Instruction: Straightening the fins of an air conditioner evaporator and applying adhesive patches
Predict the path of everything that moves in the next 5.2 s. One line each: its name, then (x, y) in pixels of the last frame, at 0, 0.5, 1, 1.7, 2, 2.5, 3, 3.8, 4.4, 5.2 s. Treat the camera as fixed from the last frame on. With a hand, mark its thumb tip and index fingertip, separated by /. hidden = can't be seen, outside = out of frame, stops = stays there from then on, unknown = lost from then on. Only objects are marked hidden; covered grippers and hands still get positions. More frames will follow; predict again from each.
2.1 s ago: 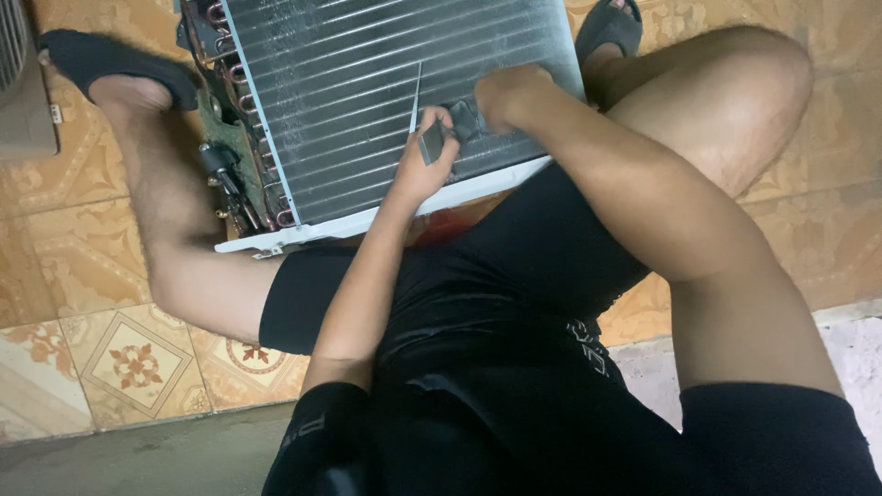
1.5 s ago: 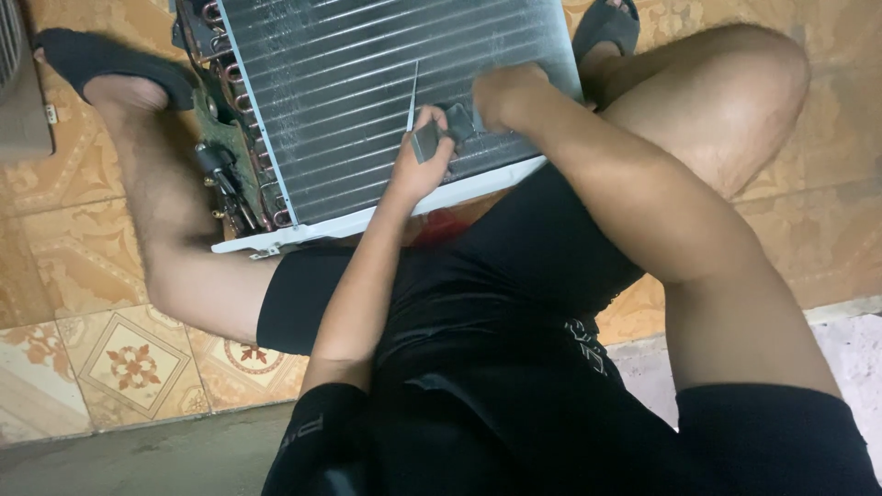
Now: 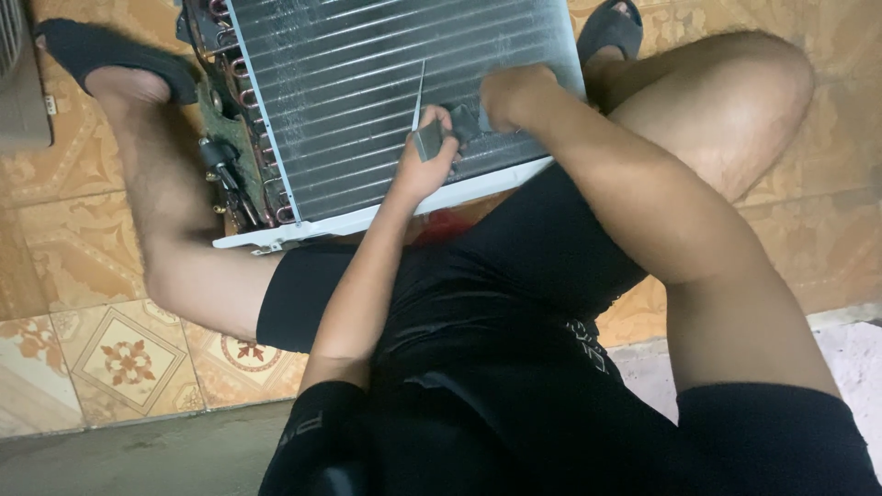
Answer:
metal scraper blade with white tape band: (482, 114) (482, 113) (480, 116) (481, 119) (478, 119) (484, 120) (482, 122) (486, 120) (517, 92) (514, 126)
right hand: (511, 121)/(512, 121) (505, 119)/(508, 118) (508, 118)/(508, 125) (512, 118)/(511, 127) (500, 118)/(502, 119) (511, 120)/(509, 126) (509, 118)/(510, 124) (515, 122)/(515, 125) (539, 93)/(546, 86) (542, 125)/(536, 120)

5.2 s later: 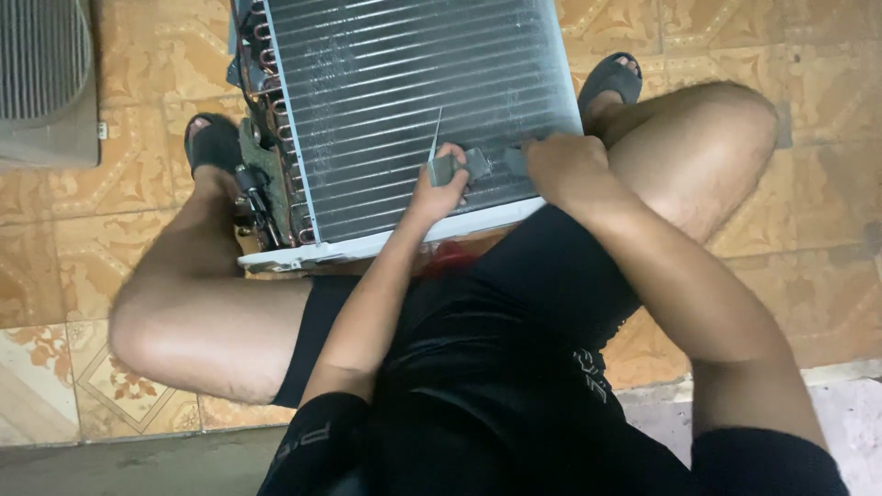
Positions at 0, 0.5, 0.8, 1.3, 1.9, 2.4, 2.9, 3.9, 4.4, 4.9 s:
plain flat metal scraper blade: (453, 167) (450, 164) (449, 164) (448, 167) (450, 168) (435, 167) (451, 166) (460, 162) stops
metal scraper blade with white tape band: (518, 161) (512, 166) (510, 170) (509, 175) (502, 170) (506, 162) (503, 147) (496, 143) stops
right hand: (544, 162)/(538, 157) (535, 166)/(539, 175) (529, 169)/(537, 182) (533, 175)/(536, 185) (524, 176)/(523, 169) (528, 177)/(533, 159) (531, 158)/(527, 136) (524, 148)/(517, 151) (520, 155)/(516, 158) (515, 154)/(515, 163)

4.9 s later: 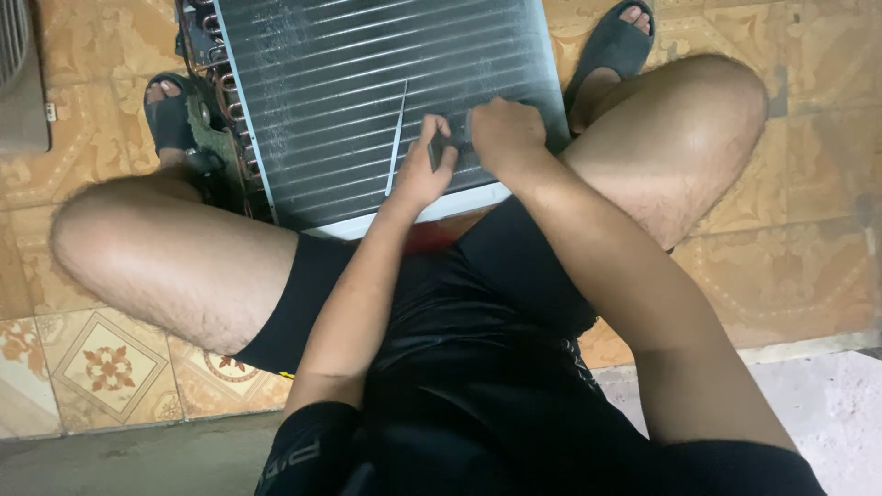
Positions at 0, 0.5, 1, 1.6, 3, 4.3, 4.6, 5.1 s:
plain flat metal scraper blade: (438, 147) (436, 148) (435, 143) (435, 139) (426, 128) (424, 118) stops
metal scraper blade with white tape band: (469, 125) (471, 126) (469, 124) (485, 120) (475, 113) (492, 123) stops
left hand: (451, 150)/(447, 135) (451, 151)/(449, 136) (441, 149)/(445, 136) (443, 146)/(444, 130) (444, 147)/(422, 115) (390, 293)/(392, 304) (433, 255)/(399, 194) (419, 230)/(413, 165)
right hand: (495, 136)/(496, 145) (498, 134)/(496, 141) (497, 143)/(493, 141) (510, 130)/(511, 118) (499, 133)/(486, 99) (497, 156)/(525, 92) (455, 229)/(458, 170) (455, 228)/(440, 153)

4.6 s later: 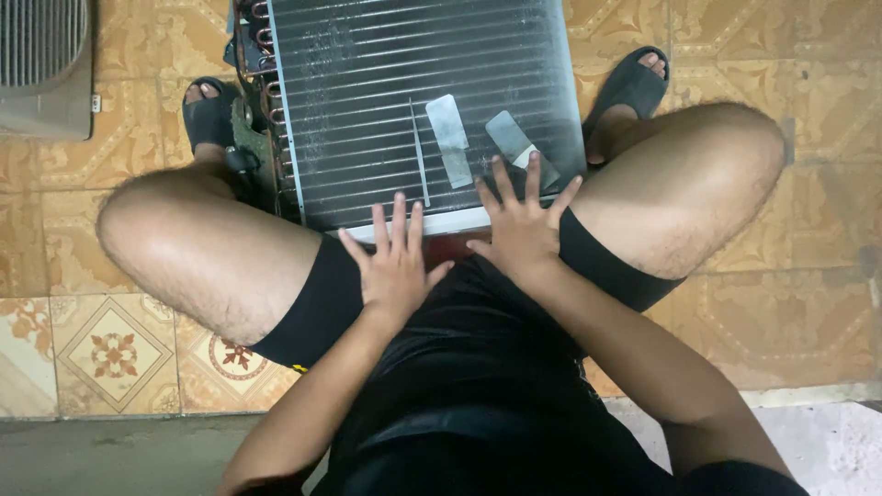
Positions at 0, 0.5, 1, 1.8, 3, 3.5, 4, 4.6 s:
plain flat metal scraper blade: (449, 141) (449, 141) (449, 141) (449, 141) (449, 141) (457, 132) (447, 135) (349, 169)
thin metal tweezers: (419, 153) (419, 153) (419, 153) hidden (468, 128) (514, 121) (497, 83) (431, 153)
left hand: (447, 267)/(419, 206) (435, 242)/(434, 179) (434, 236)/(442, 179) (443, 232)/(443, 182) (355, 263)/(348, 229) (489, 156)/(449, 149) (437, 158)/(438, 148) (356, 191)/(351, 173)
right hand: (470, 244)/(478, 186) (470, 242)/(461, 169) (475, 228)/(469, 165) (460, 173)/(435, 157) (471, 135)/(477, 124) (517, 94)/(516, 102) (526, 85)/(512, 60) (418, 160)/(413, 153)

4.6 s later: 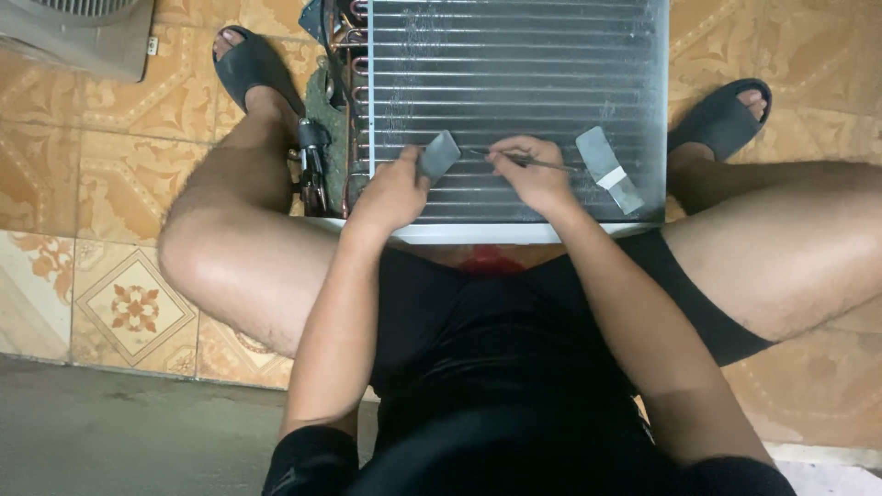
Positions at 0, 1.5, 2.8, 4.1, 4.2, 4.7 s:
plain flat metal scraper blade: (434, 161) (442, 159) (438, 142) (449, 145) stops
thin metal tweezers: (524, 160) (515, 171) (517, 181) (550, 170) (550, 170) (688, 155)
right hand: (492, 159)/(487, 150) (485, 174)/(480, 162) (499, 158)/(493, 141) (521, 149)/(520, 140) (518, 146)/(516, 141) (613, 132)/(634, 139)

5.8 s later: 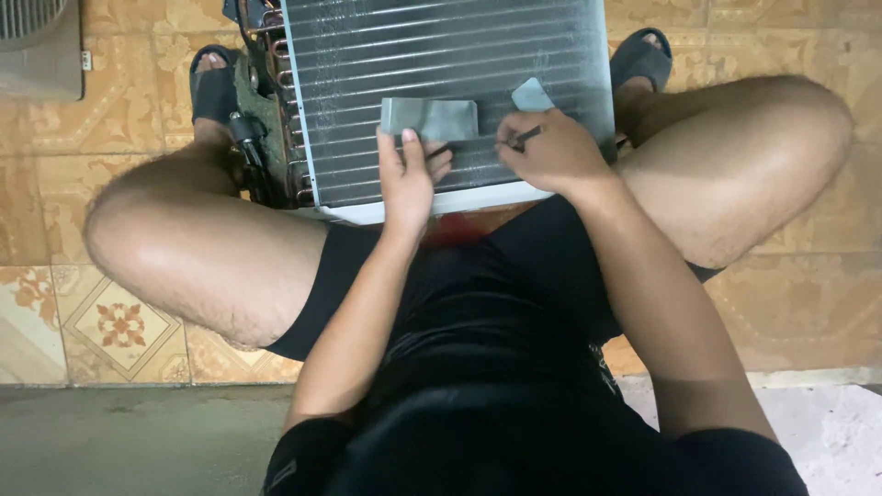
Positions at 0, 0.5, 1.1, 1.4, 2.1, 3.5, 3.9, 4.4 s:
plain flat metal scraper blade: (430, 118) (446, 138) (450, 136) (447, 132) (446, 134) (447, 145) stops
thin metal tweezers: (522, 138) (504, 134) (500, 135) (512, 124) (506, 126) (518, 111) (515, 126) (514, 134)
left hand: (401, 134)/(391, 115) (423, 140)/(420, 125) (452, 141)/(447, 111) (449, 139)/(453, 112) (447, 140)/(449, 112) (451, 149)/(454, 113) (450, 139)/(458, 116) (454, 144)/(461, 124)
right hand: (502, 146)/(503, 147) (489, 141)/(495, 142) (494, 145)/(479, 125) (501, 135)/(478, 107) (494, 137)/(486, 115) (499, 95)/(490, 105) (487, 130)/(492, 137) (498, 135)/(480, 117)

